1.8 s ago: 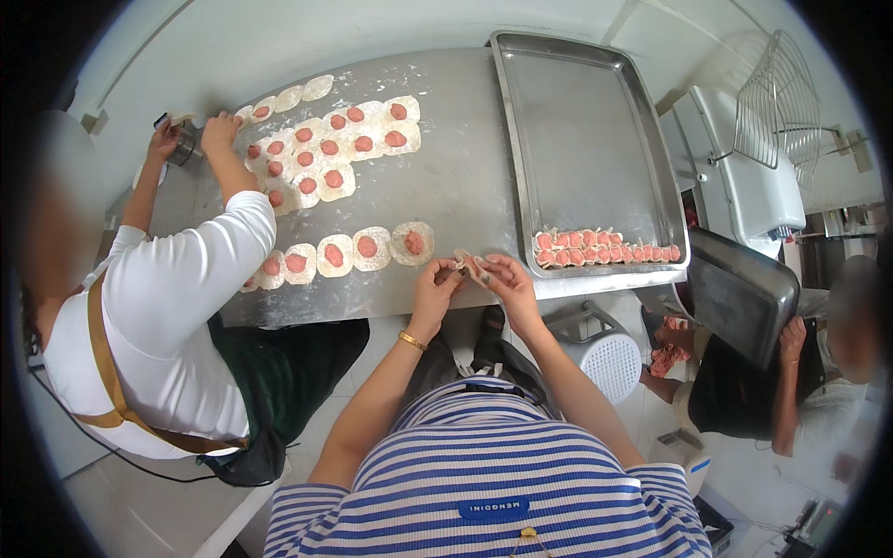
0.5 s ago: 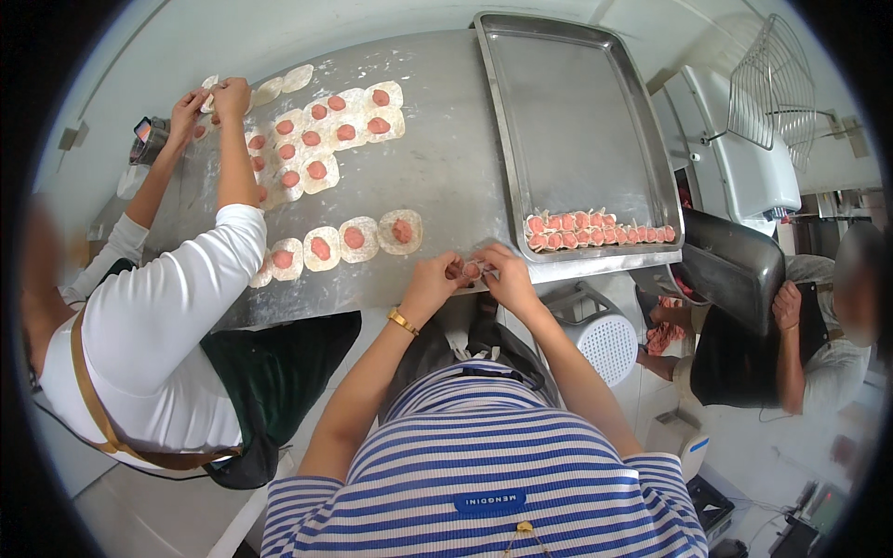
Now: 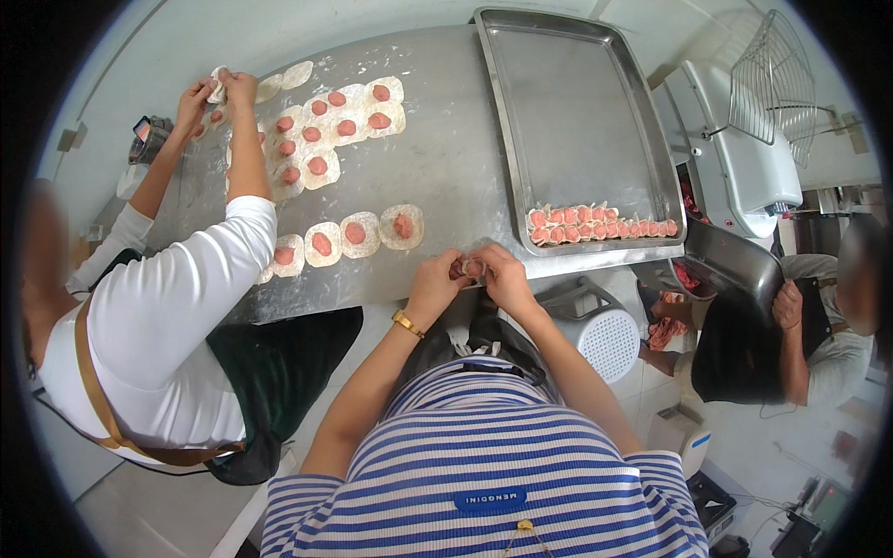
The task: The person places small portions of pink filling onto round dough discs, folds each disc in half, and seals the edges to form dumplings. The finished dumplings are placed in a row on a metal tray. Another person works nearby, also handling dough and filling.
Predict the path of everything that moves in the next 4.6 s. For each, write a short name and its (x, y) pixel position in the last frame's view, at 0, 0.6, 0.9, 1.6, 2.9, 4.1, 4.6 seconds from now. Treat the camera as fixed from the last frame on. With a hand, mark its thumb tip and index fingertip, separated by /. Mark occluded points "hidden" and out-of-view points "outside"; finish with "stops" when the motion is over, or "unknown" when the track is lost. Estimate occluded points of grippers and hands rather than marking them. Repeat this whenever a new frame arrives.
dough disc with pink filling: (472, 266) (478, 264) (480, 264) (471, 256) (614, 214) (622, 214) (622, 214)
dough disc with pink filling: (318, 166) (318, 166) (318, 166) (318, 166) (340, 159) (461, 257) (460, 252)
left hand: (471, 276)/(462, 261) (473, 274)/(465, 258) (471, 272)/(465, 258) (315, 195)/(308, 202) (319, 176)/(324, 162) (433, 260)/(437, 250) (449, 259)/(448, 254)
right hand: (491, 269)/(475, 255) (488, 272)/(476, 249) (489, 273)/(477, 253) (478, 272)/(463, 262) (617, 219)/(605, 211) (480, 253)/(477, 246) (473, 260)/(470, 244)

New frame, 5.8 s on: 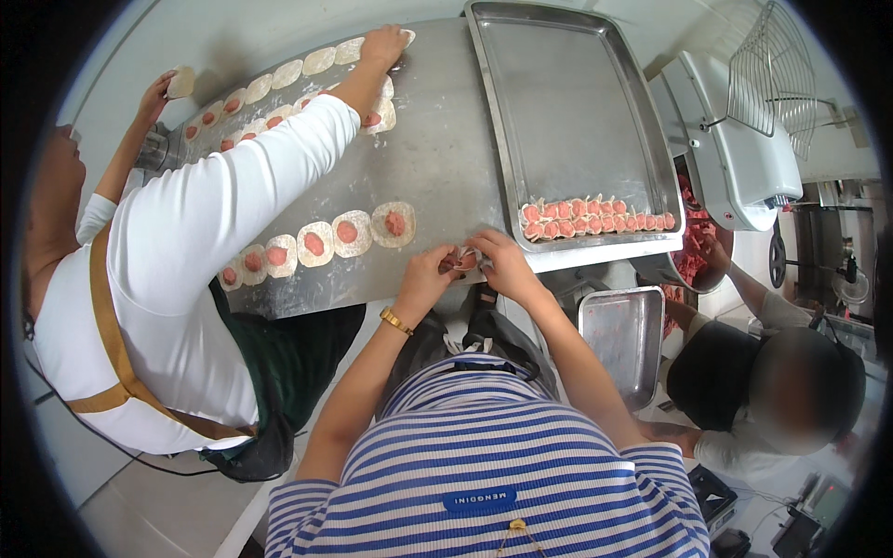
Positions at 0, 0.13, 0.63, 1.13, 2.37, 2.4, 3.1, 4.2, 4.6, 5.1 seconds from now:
dough disc with pink filling: (465, 259) (468, 259) (463, 257) (468, 258) (471, 260) (470, 259) (631, 196) (627, 208) (628, 207) (615, 207)
dough disc with pink filling: hidden hidden hidden (281, 178) (281, 178) (281, 178) (278, 178) (347, 170) (404, 188) (436, 211)
left hand: (459, 269)/(455, 251) (463, 268)/(456, 253) (461, 268)/(457, 252) (463, 269)/(456, 255) (459, 267)/(455, 254) (455, 266)/(452, 255) (275, 191)/(274, 197) (313, 186)/(324, 174) (369, 198)/(379, 191) (398, 215)/(407, 206)
right hand: (483, 257)/(470, 244) (484, 263)/(471, 247) (475, 261)/(466, 248) (481, 261)/(469, 238) (481, 268)/(471, 248) (480, 267)/(470, 248) (626, 211)/(623, 185) (629, 214)/(614, 200) stops

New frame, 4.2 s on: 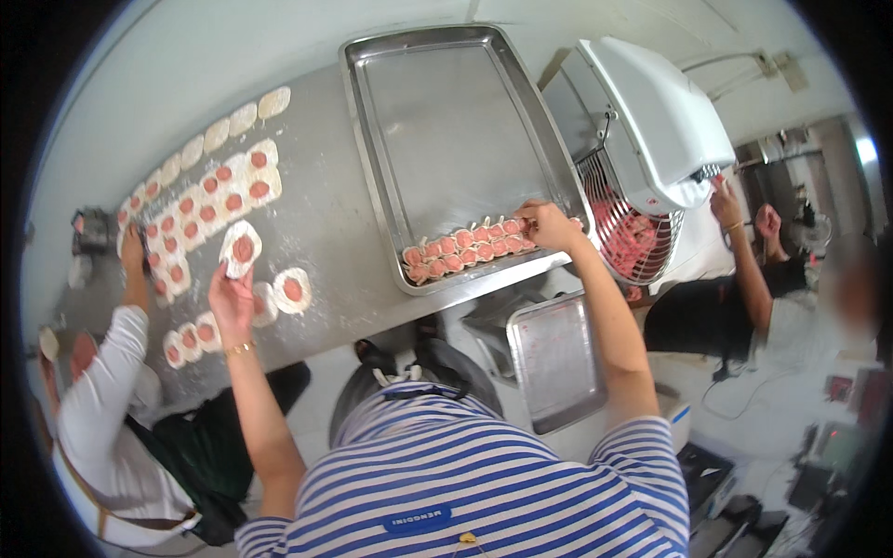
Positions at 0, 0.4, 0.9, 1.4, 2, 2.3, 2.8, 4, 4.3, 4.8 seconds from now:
dough disc with pink filling: (241, 248) (285, 260) (313, 279) (337, 296) (358, 312) (358, 313) (348, 305) (366, 318) stops
left hand: (221, 265)/(230, 251) (267, 270)/(276, 260) (293, 282)/(300, 271) (326, 298)/(332, 278) (346, 316)/(346, 301) (352, 319)/(357, 300) (355, 307)/(355, 302) (378, 321)/(369, 310) stops
right hand: (533, 227)/(515, 216) (535, 225)/(520, 216) (536, 225)/(523, 213) (378, 273)/(369, 273) (391, 299)/(385, 295) (385, 318)/(379, 297) (377, 312)/(374, 296) (390, 314)/(375, 302) stops

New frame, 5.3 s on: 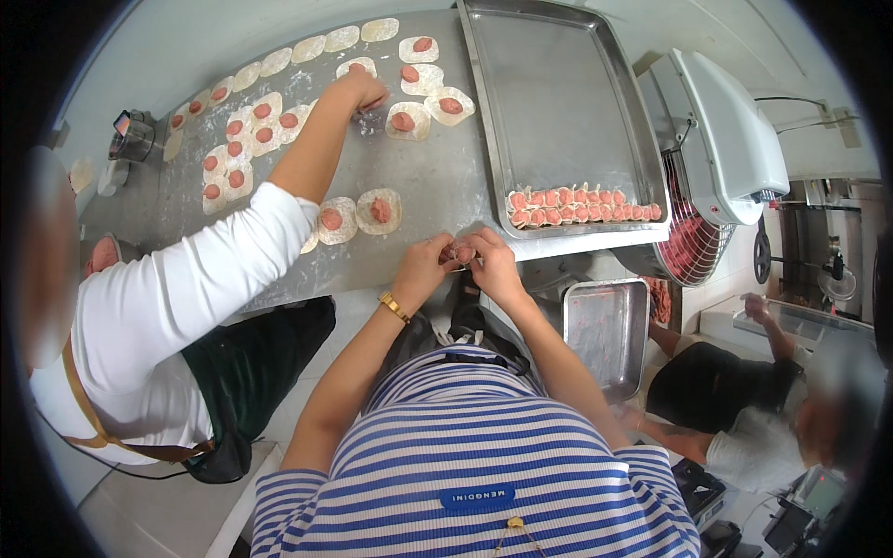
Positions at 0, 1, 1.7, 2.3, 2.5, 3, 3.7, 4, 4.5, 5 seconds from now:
dough disc with pink filling: (463, 252) (444, 249) (637, 184) (621, 198) (623, 199) stops
dough disc with pink filling: (403, 123) (403, 123) (392, 125) (466, 198) (480, 214) (485, 235) (439, 252) stops
left hand: (459, 260)/(451, 248) (440, 260)/(433, 251) (381, 138)/(372, 141) (432, 212)/(433, 200) (445, 227)/(448, 214) (447, 240)/(452, 222) (415, 262)/(423, 243) (426, 260)/(424, 253) (432, 264)/(425, 254) (445, 264)/(436, 250)
right hand: (477, 260)/(464, 243) (469, 264)/(451, 246) (629, 192)/(629, 177) (620, 204)/(610, 191) (627, 203)/(614, 192) (573, 202)/(563, 179) (457, 256)/(446, 239) (455, 256)/(450, 241) (460, 256)/(456, 238) (461, 250)/(451, 238)

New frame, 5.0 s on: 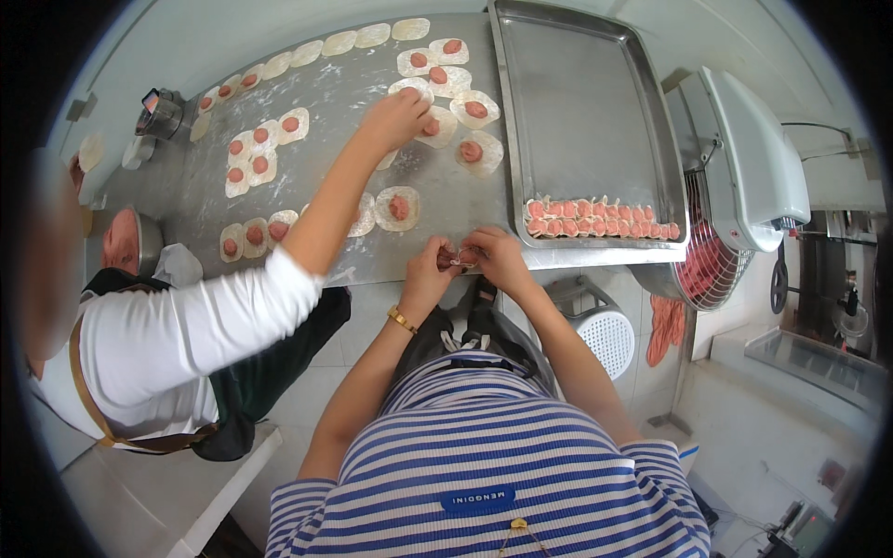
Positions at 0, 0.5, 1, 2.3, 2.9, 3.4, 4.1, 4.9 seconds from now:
dough disc with pink filling: (459, 257) (462, 254) (466, 252) (471, 246) (555, 219) (652, 203) (654, 218) (653, 218)
dough disc with pink filling: (386, 158) (386, 158) (386, 158) (386, 158) (386, 158) (498, 146) (583, 179) (547, 225)
left hand: (459, 266)/(451, 252) (458, 262)/(453, 246) (462, 265)/(456, 249) (464, 256)/(459, 242) (405, 182)/(388, 180) (401, 165)/(399, 167) (435, 201)/(440, 188) (439, 239)/(451, 223)
right hand: (476, 254)/(466, 241) (473, 254)/(464, 241) (481, 257)/(471, 242) (486, 250)/(474, 236) (551, 234)/(548, 207) (651, 210)/(643, 197) (652, 223)/(640, 209) (655, 223)/(641, 209)

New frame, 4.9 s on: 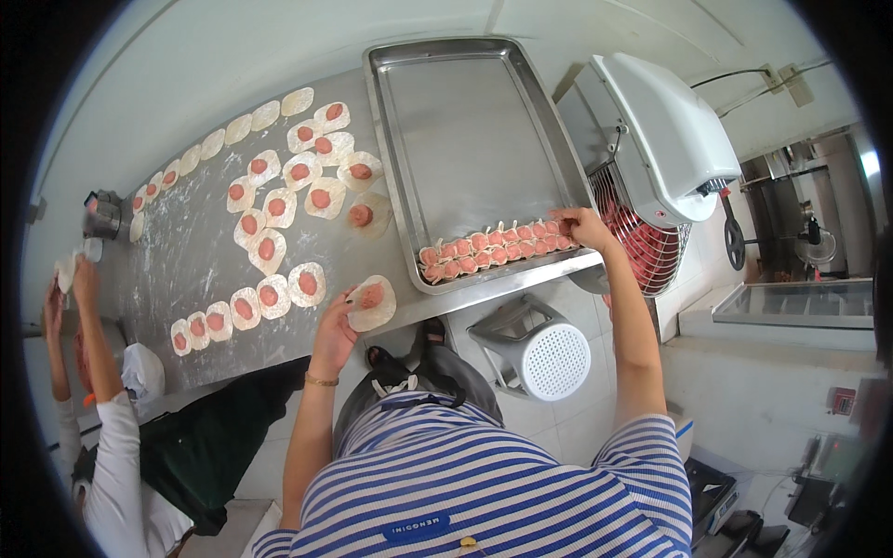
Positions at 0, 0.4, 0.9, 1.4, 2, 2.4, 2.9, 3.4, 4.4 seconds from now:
dough disc with pink filling: (371, 299) (364, 301) (357, 326) (370, 313) (363, 310) (357, 300) (366, 295) (375, 309) (380, 313)
left hand: (349, 305)/(359, 286) (344, 310)/(357, 290) (348, 325)/(357, 302) (358, 313)/(353, 297) (363, 313)/(364, 297) (354, 303)/(355, 298) (361, 307)/(357, 296) (376, 314)/(367, 302) (384, 323)/(372, 312)
right hand: (570, 230)/(553, 220) (500, 231)/(491, 212) (379, 306)/(369, 296) (391, 302)/(387, 297) (385, 313)/(375, 299) (384, 307)/(384, 281) (393, 305)/(386, 283) (401, 305)/(387, 290) (404, 315)/(388, 298)

